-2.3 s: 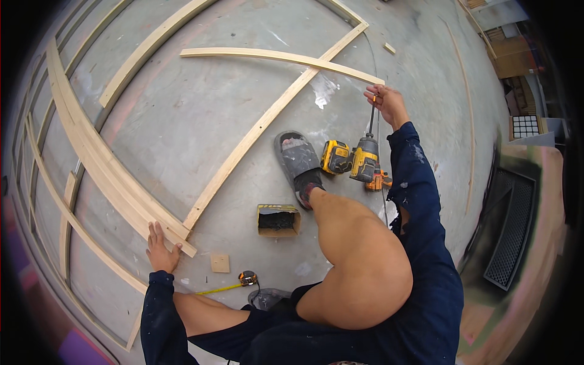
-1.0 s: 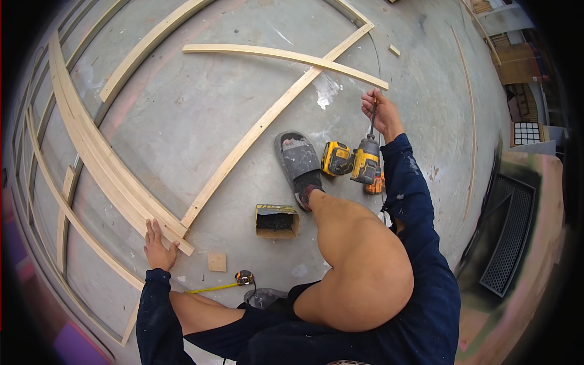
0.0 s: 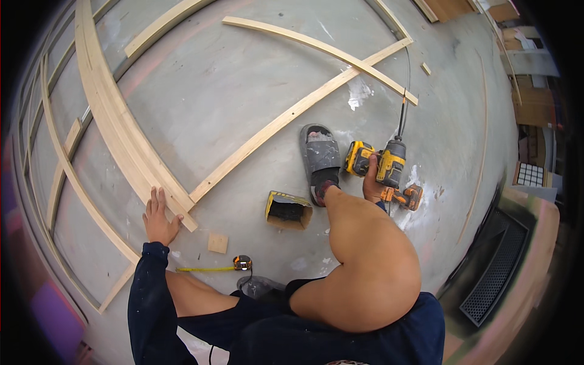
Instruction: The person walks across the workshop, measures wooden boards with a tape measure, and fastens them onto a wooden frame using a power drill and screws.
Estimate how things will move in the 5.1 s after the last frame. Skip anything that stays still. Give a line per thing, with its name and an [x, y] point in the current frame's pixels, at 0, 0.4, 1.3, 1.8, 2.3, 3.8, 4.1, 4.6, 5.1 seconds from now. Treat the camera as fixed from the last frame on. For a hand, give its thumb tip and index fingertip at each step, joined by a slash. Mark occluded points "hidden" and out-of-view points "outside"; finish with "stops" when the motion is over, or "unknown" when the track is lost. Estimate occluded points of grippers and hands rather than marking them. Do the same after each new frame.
yellow and black cordless drill: [383, 164] [381, 142] [229, 214] [220, 221] [218, 220] [169, 228] [169, 223] [170, 221] [166, 218]
small black screw: [405, 90] [290, 26] [174, 208] [175, 214] [175, 214] [162, 229] [164, 227] stops
right hand: [373, 157]/[374, 155] [371, 149]/[373, 119] [241, 220]/[235, 210] [230, 225]/[224, 213] [228, 223]/[222, 211] [178, 231]/[179, 220] [178, 225]/[179, 215] [179, 223]/[180, 213] [177, 218]/[177, 209]

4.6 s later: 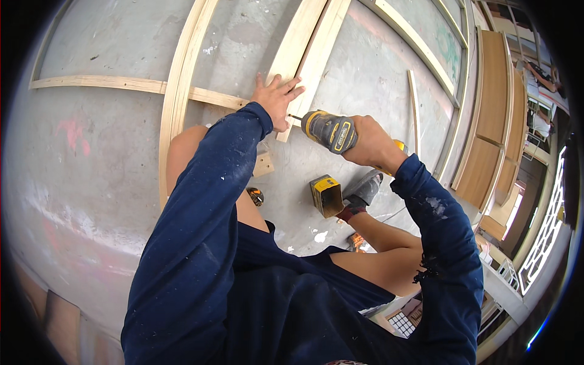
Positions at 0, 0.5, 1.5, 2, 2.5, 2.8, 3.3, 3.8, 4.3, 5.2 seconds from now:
yellow and black cordless drill: [337, 134] [335, 128] [332, 113] [434, 217] [458, 226] [459, 217] [429, 162] [456, 173] [485, 96] outside
yellow cardboard box of screws: [327, 196] [327, 196] [327, 196] [327, 196] [330, 198] [319, 192] [330, 129] outside outside outside
right hand: [344, 145]/[345, 139] [346, 141]/[346, 135] [348, 127]/[350, 119] [420, 222]/[428, 207] [454, 224]/[462, 204] [452, 220]/[458, 198] [427, 164]/[423, 159] [459, 168]/[449, 165] [481, 87]/[475, 89] outside

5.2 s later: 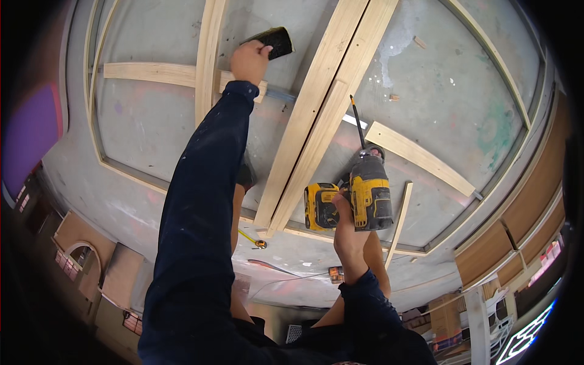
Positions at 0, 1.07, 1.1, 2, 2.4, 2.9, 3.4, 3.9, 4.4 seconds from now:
yellow and black cordless drill: [359, 194] [351, 185] [350, 185] [348, 190] [355, 189] [362, 185] [370, 182] stops
small black screw: hidden hidden hidden [291, 97] [306, 96] [325, 89] [336, 97] [336, 101] [331, 108]
left hand: [268, 46]/[260, 48] [280, 48]/[281, 43] [281, 54]/[283, 49] [283, 93]/[290, 94] [302, 98]/[309, 98] [330, 111]/[325, 109] [327, 121]/[317, 114] stops
right hand: [342, 195]/[344, 192] [333, 189]/[340, 185] [330, 190]/[337, 186] [329, 196]/[334, 189] [335, 196]/[340, 188] [344, 191]/[353, 182] [353, 188]/[363, 180] stops

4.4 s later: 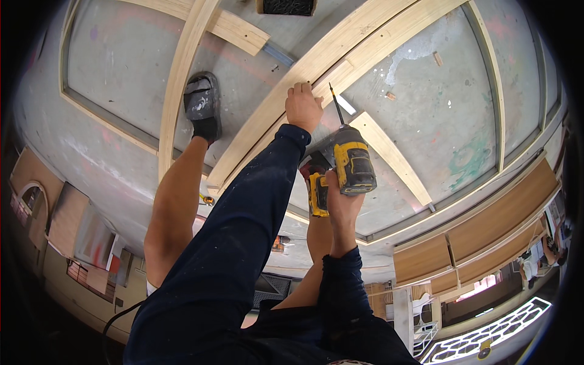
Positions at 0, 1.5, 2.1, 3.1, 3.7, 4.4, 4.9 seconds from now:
yellow and black cordless drill: [347, 168] [339, 160] [337, 150] [343, 143] [355, 152] [309, 159] [268, 186]
small black screw: hidden hidden hidden hidden hidden [268, 80] [234, 117]
left hand: [321, 99]/[310, 88] [318, 99]/[310, 91] [318, 101]/[311, 93] [305, 58]/[303, 57] [297, 9]/[292, 5] [263, 75]/[265, 75] [233, 117]/[235, 118]
right hand: [330, 173]/[342, 165] [322, 163]/[335, 153] [320, 158]/[334, 144] [332, 154]/[340, 147] [342, 161]/[351, 151] [295, 167]/[303, 152] [261, 195]/[270, 173]

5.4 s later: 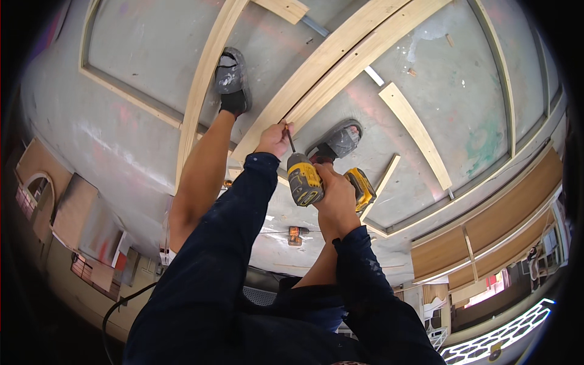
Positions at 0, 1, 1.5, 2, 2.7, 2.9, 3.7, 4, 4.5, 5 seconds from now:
yellow and black cordless drill: [318, 182] [313, 184] [312, 176] [306, 172] [307, 172] [305, 173] [305, 163] [297, 163] [302, 161] [308, 166]
bundle of long narrow wooden slats: [228, 15] [228, 15] [228, 15] [228, 15] [228, 15] [228, 15] [228, 15] [228, 15] outside outside
left hand: [281, 120]/[283, 120] [281, 126]/[286, 125] [291, 126]/[297, 124] [288, 128]/[288, 129] [287, 130]/[278, 123] [288, 131]/[279, 125] [289, 134]/[280, 126] [268, 103]/[263, 97] [216, 69]/[203, 60] [195, 81]/[186, 73]
right hand: [313, 192]/[315, 167] [306, 191]/[312, 171] [308, 182]/[312, 167] [304, 180]/[309, 167] [303, 177]/[311, 168] [302, 176]/[310, 168] [302, 167]/[308, 159] [295, 167]/[300, 157] [301, 162]/[302, 159] [305, 173]/[305, 160]

